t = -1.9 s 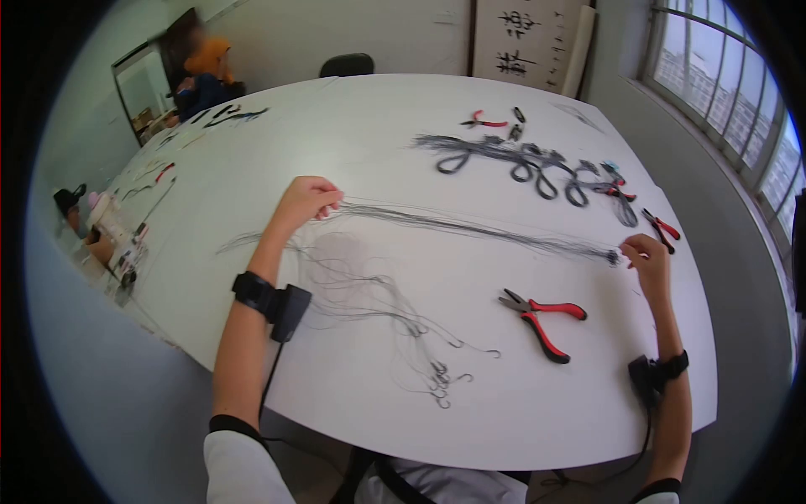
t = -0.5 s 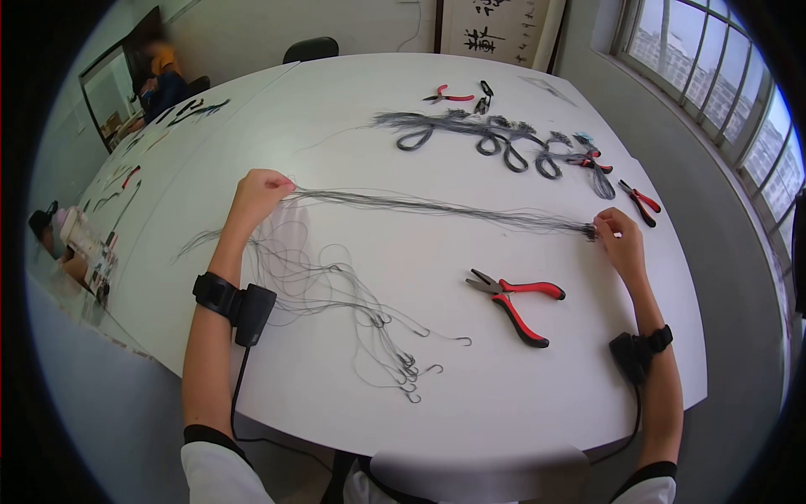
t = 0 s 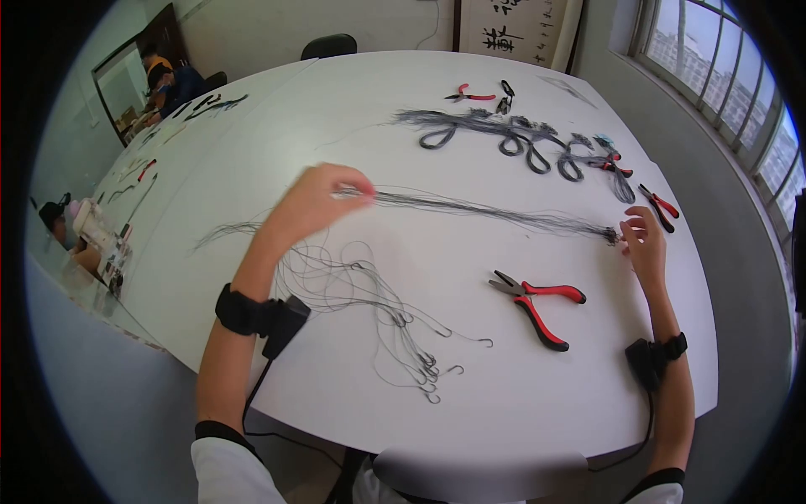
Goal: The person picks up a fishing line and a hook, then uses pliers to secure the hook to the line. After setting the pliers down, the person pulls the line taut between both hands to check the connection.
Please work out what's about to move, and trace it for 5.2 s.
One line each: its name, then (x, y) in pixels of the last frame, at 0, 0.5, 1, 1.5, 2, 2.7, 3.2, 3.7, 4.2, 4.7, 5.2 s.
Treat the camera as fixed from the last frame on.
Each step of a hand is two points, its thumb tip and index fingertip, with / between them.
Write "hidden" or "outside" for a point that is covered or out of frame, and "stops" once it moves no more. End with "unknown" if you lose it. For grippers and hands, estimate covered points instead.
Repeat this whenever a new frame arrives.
fishing line with hook: (485, 341) (485, 348) (509, 326) (515, 304) (509, 305) (507, 322) (514, 307) (498, 327) (503, 336) (507, 339) (505, 343)
left hand: (370, 204)/(367, 198) (473, 337)/(471, 330) (495, 321)/(496, 313) (504, 304)/(501, 322) (500, 251)/(507, 289) (491, 262)/(506, 281) (501, 288)/(513, 320) (504, 290)/(509, 307) (493, 313)/(496, 325) (496, 305)/(502, 325) (496, 305)/(497, 328)
right hand: (623, 221)/(625, 225) (593, 228)/(593, 233) (518, 327)/(512, 317) (529, 309)/(525, 310) (524, 321)/(524, 312) (523, 335)/(520, 329) (533, 303)/(533, 290) (517, 322)/(516, 313) (524, 317)/(516, 308) (513, 311)/(510, 302) (516, 313)/(510, 313)

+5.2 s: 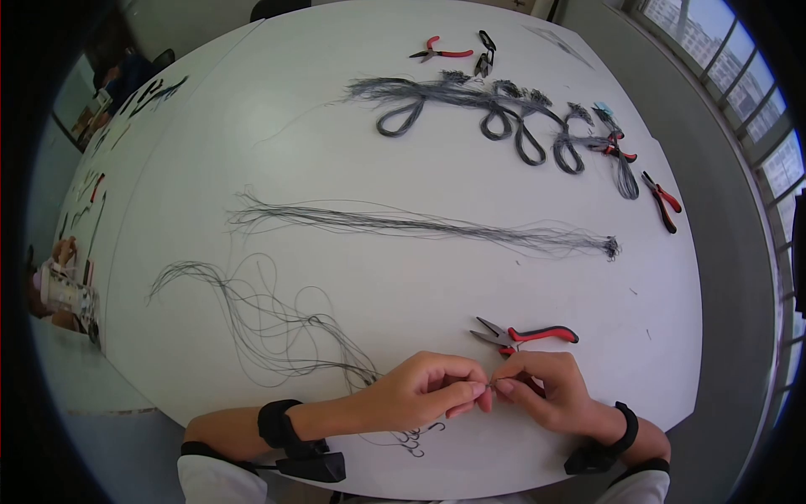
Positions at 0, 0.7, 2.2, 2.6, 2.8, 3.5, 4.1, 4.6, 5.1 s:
left hand: (479, 390)/(480, 411) (480, 384)/(485, 408) (475, 386)/(477, 403) (473, 390)/(477, 399) stops
right hand: (501, 385)/(495, 385) (500, 386)/(496, 386) (502, 381)/(494, 371) (503, 384)/(493, 374) (503, 381)/(495, 371) (501, 384)/(498, 372) (502, 387)/(498, 379) (504, 377)/(504, 363) (502, 381)/(503, 372)

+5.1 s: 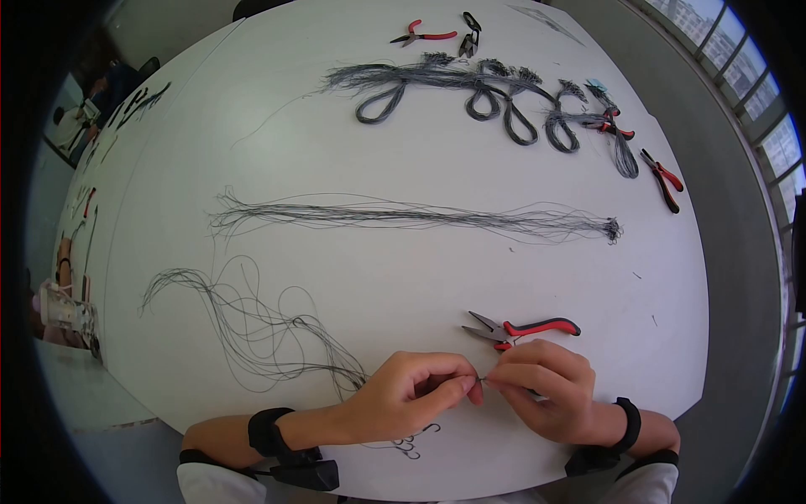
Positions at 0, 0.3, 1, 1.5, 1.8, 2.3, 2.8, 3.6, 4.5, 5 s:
red and black flat-nose pliers: (511, 333) (511, 333) (510, 339) (520, 339) (512, 347) (509, 355) (509, 355) (512, 355) (502, 336) (502, 336)
fishing line with hook: (482, 379) (481, 381) (457, 345) (448, 327) (457, 336) (454, 340) (461, 344) (463, 348) (484, 389) (491, 364)
left hand: (467, 385)/(476, 398) (467, 385)/(473, 398) (448, 354)/(460, 369) (430, 329)/(450, 354) (441, 339)/(460, 363) (448, 349)/(467, 370) (454, 353)/(467, 374) (448, 354)/(453, 378) (465, 396)/(464, 414) (457, 349)/(474, 352)
right hand: (497, 381)/(497, 372) (494, 380)/(496, 371) (502, 374)/(527, 344) (506, 370)/(522, 360) (495, 376)/(513, 357) (491, 381)/(516, 368) (499, 372)/(518, 366) (501, 372)/(524, 363) (495, 400)/(499, 380) (510, 373)/(514, 365)

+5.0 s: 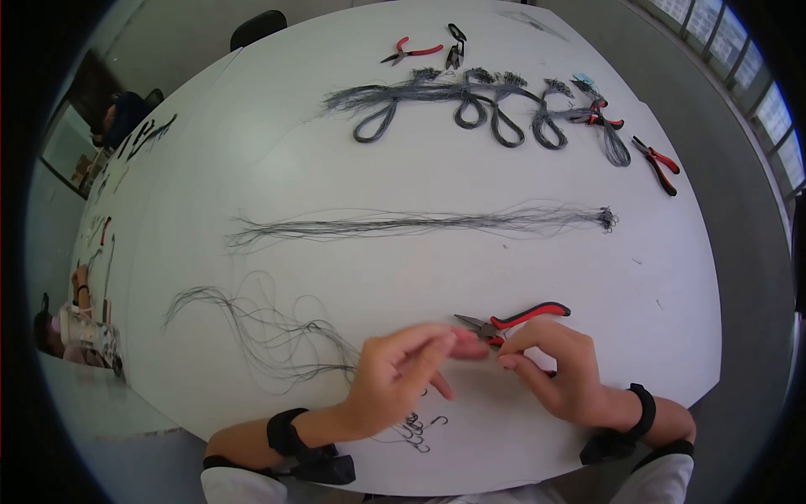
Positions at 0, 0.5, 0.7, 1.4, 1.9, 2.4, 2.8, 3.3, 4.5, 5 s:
fishing line with hook: (485, 353) (468, 263) (455, 249) (411, 216) (433, 217) (432, 220) hidden hidden hidden hidden
fishing line with hook: hidden (420, 391) (420, 391) (420, 391) (420, 391) (420, 391) (420, 391) (420, 391) (457, 380) (468, 364)
left hand: (450, 338)/(469, 343) (309, 245)/(341, 262) (269, 277)/(285, 284) (216, 234)/(219, 238) (247, 225)/(244, 229) (241, 230)/(241, 226) (214, 220)/(219, 218) (389, 376)/(385, 368) (436, 390)/(436, 384) (450, 371)/(448, 378)
right hand: (505, 361)/(507, 353) (594, 265)/(594, 266) (616, 240)/(612, 244) (625, 217)/(625, 217) (613, 216)/(614, 214) (612, 218)/(614, 216) (618, 210)/(620, 208) (512, 306)/(516, 305) (473, 386)/(471, 373) (482, 370)/(481, 365)

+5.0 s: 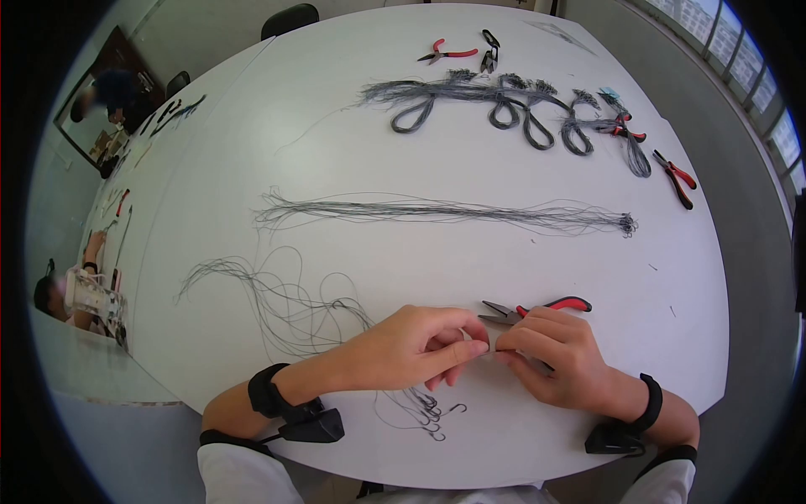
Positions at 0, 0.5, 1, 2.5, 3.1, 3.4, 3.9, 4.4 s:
left hand: (479, 352)/(474, 360) (459, 289)/(453, 342) (484, 343)/(491, 367) (473, 363)/(479, 375) (483, 363)/(489, 376) (480, 356)/(489, 369) (479, 350)/(489, 370) (481, 342)/(496, 358)

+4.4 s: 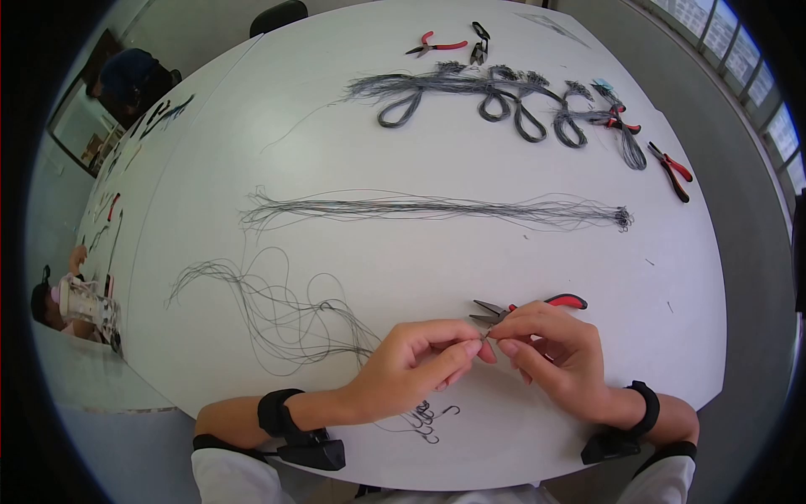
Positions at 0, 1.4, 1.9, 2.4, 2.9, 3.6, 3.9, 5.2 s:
red and black flat-nose pliers: (516, 311) (518, 320) (519, 310) (515, 321) (518, 330) (518, 329) (526, 323) (518, 314)
fishing line with hook: (485, 336) (464, 310) (460, 307) (463, 317) (466, 314) (466, 317) (467, 314) (486, 349)
left hand: (472, 345)/(488, 360) (451, 318)/(469, 341) (446, 312)/(458, 338) (451, 317)/(465, 343) (450, 317)/(467, 342) (456, 323)/(468, 348) (457, 327)/(457, 351) (473, 364)/(477, 372)
right hand: (507, 347)/(495, 335) (526, 343)/(543, 318) (521, 331)/(529, 323) (507, 349)/(524, 333) (509, 352)/(531, 339) (509, 350)/(531, 338) (512, 348)/(535, 336) (502, 356)/(499, 339)

